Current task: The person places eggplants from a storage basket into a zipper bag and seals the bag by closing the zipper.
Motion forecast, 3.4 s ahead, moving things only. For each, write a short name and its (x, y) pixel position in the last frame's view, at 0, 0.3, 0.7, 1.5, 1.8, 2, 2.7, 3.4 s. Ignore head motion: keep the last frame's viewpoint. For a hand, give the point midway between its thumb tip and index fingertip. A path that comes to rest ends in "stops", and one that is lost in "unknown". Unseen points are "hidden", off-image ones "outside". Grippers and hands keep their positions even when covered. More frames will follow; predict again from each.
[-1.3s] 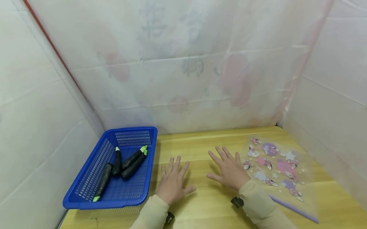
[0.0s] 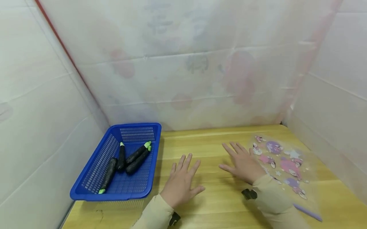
clear zipper bag with cartoon print: (282, 170) (282, 170) (282, 170) (279, 167) (279, 166) (275, 162) (268, 159) (276, 156)
left hand: (207, 175) (201, 169) (187, 170) (184, 172) (184, 172) unknown
right hand: (227, 156) (244, 158) (265, 176) (278, 190) (277, 188) (269, 180) (247, 166) (256, 156)

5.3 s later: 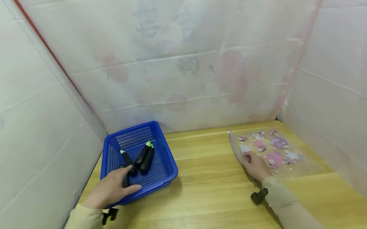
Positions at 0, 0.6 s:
clear zipper bag with cartoon print: (272, 152) (268, 142)
left hand: (142, 177) (114, 176)
right hand: (251, 158) (249, 150)

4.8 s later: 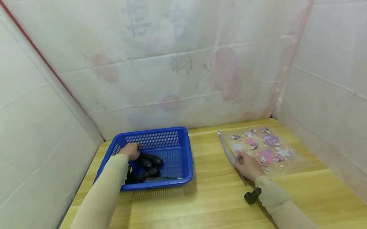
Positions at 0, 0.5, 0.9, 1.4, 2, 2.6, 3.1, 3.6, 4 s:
dark eggplant with green stem: (151, 158) (151, 158) (151, 157) (151, 158) (152, 153) (151, 145) (157, 132) (162, 132) (173, 136)
left hand: (144, 151) (145, 155) (146, 157) (146, 159) (146, 158) (147, 145) (150, 140) (156, 144) (166, 143)

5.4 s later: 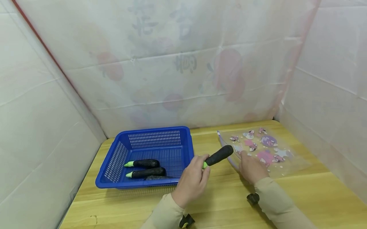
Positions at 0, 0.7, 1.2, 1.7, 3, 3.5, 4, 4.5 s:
clear zipper bag with cartoon print: (263, 151) (252, 152) (243, 154) (238, 156) (240, 159) stops
dark eggplant with green stem: (218, 156) (223, 165) (227, 170) (229, 170) (227, 173) (230, 174) (235, 170) (235, 170)
left hand: (215, 161) (222, 170) (229, 177) (228, 178) (227, 182) (231, 184) (239, 182) (237, 180)
right hand: (249, 162) (248, 157) (248, 158) (248, 162) (248, 166) (247, 167) (245, 170) (244, 172)

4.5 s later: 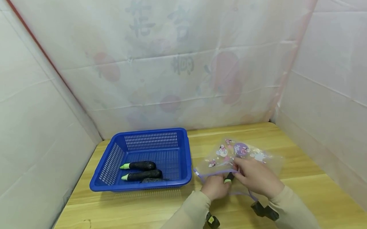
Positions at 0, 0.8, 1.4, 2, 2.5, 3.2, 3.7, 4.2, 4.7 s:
dark eggplant with green stem: (232, 172) (222, 161) (217, 160) (232, 163) (232, 162) (233, 160) (233, 156) stops
left hand: (234, 182) (228, 177) (224, 173) (232, 178) unknown
right hand: (241, 174) (242, 176) (240, 179) (239, 180) (239, 182) (240, 180) (241, 178) (246, 174) (246, 171)

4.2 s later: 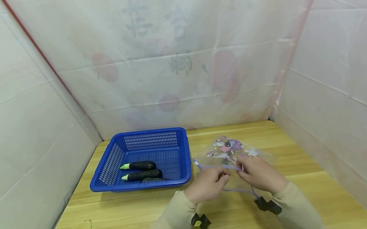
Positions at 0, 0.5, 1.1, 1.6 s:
left hand: (236, 179) (227, 169) (206, 169) unknown

